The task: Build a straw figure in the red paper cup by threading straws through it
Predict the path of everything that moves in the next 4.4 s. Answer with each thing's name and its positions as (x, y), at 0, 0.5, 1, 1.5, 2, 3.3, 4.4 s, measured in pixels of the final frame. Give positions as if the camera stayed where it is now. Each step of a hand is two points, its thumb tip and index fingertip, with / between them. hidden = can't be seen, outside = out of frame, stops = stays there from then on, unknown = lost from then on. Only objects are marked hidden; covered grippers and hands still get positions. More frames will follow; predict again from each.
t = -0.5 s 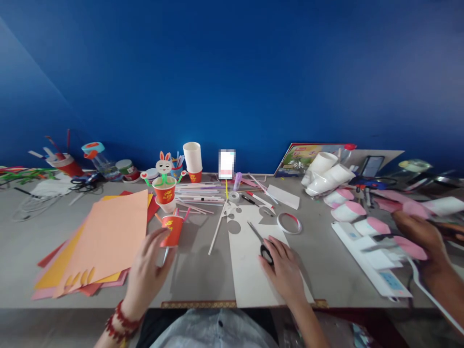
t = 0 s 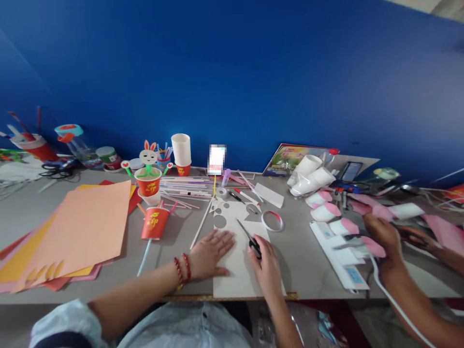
black-handled scissors: (251, 241) (252, 240) (246, 222) (244, 219) (228, 226) (216, 227) (220, 222)
left hand: (232, 273)/(236, 240) (227, 251)/(226, 225) (218, 271)/(221, 239) (218, 270)/(221, 239) (212, 230)/(213, 231) (195, 226)/(192, 235) (200, 214)/(196, 223)
right hand: (251, 248)/(253, 235) (252, 248)/(253, 234) (247, 231)/(246, 223) (246, 225)/(244, 222) (235, 234)/(229, 233) (231, 238)/(227, 234) (232, 234)/(231, 228)

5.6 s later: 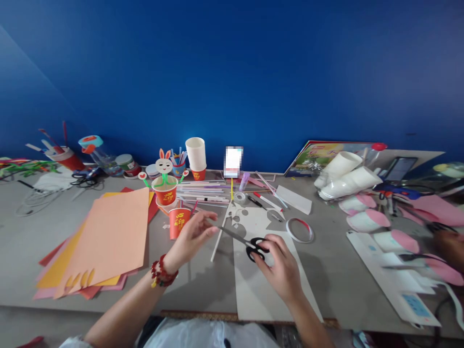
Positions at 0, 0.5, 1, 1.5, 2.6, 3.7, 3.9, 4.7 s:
black-handled scissors: (246, 244) (245, 244) (238, 251) (267, 246) (272, 216) (269, 215) stops
left hand: (216, 227)/(217, 218) (217, 223)/(216, 228) (233, 249)/(233, 248) (239, 260)/(241, 250) (244, 298)/(252, 269) stops
right hand: (257, 250)/(259, 247) (253, 253)/(256, 247) (240, 266)/(245, 261) (261, 252)/(267, 254) (272, 222)/(279, 223) (260, 219)/(258, 221) (267, 213)/(262, 214) (281, 237)/(280, 234)

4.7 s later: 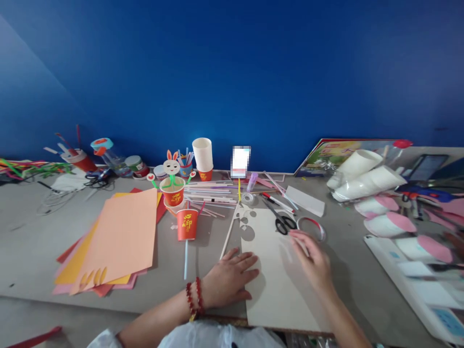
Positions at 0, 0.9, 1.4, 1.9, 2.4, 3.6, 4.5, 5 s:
left hand: (254, 302)/(260, 274) (254, 302)/(261, 274) (254, 302)/(261, 274) (254, 302)/(262, 274) (252, 303)/(261, 274) (250, 272)/(243, 280) (255, 304)/(262, 277) (256, 303)/(261, 276)
right hand: (292, 242)/(290, 238) (252, 230)/(247, 222) (249, 235)/(245, 225) (250, 236)/(242, 227) (250, 236)/(239, 227) (253, 233)/(260, 247) (251, 233)/(252, 241) (250, 234)/(252, 241)

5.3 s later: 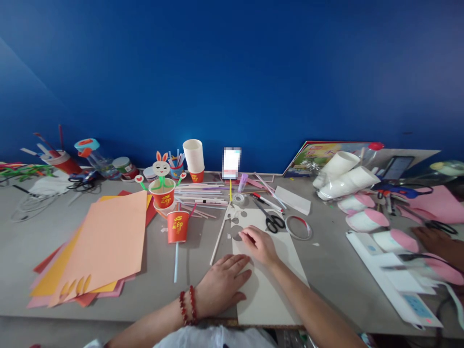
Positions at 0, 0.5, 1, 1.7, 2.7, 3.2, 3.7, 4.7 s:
right hand: (241, 232)/(243, 240) (241, 233)/(241, 239) (241, 233)/(242, 239) (259, 223)/(256, 223) (267, 200)/(266, 201) (252, 216)/(250, 216) (241, 232)/(240, 236) (238, 232)/(240, 239)

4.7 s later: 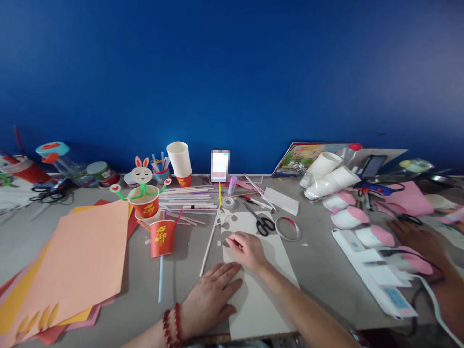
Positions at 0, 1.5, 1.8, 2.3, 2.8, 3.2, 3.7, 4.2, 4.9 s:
small clear tape roll: (228, 203) (228, 203) (228, 203) (228, 203) (228, 203) (228, 203) (229, 204) (231, 213) (216, 268)
left hand: (233, 312)/(244, 284) (237, 316)/(245, 284) (237, 316)/(245, 284) (236, 316)/(245, 283) (234, 314)/(245, 284) (235, 315)/(245, 285) (234, 312)/(244, 284) (234, 296)/(242, 281) (209, 257)/(221, 258)
right hand: (228, 239)/(231, 246) (229, 241)/(228, 245) (229, 241)/(228, 245) (229, 241)/(228, 245) (229, 242)/(228, 245) (230, 244)/(227, 245) (236, 212)/(231, 207) (238, 220)/(234, 215) (215, 292)/(218, 287)

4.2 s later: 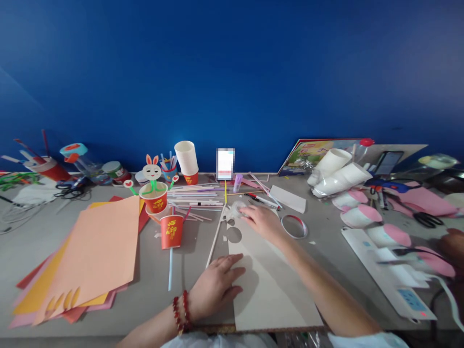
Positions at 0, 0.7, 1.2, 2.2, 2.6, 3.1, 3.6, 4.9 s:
small clear tape roll: (236, 209) (221, 260) (218, 260) (221, 262) (221, 256) (241, 202) stops
black and clear pen: (267, 202) (267, 202) (267, 202) (267, 202) (267, 202) (267, 202) (266, 201) (330, 180)
left hand: (239, 289)/(247, 274) (215, 249)/(226, 251) (207, 247)/(223, 243) (215, 262)/(225, 243) (211, 263)/(215, 232) (230, 266)/(239, 260) (238, 275)/(244, 276) (240, 277)/(243, 283)
right hand: (243, 216)/(239, 212) (220, 282)/(224, 278) (221, 275)/(222, 272) (223, 280)/(226, 275) (224, 272)/(227, 267) (243, 209)/(240, 204) (267, 204)/(265, 204) (325, 193)/(314, 196)

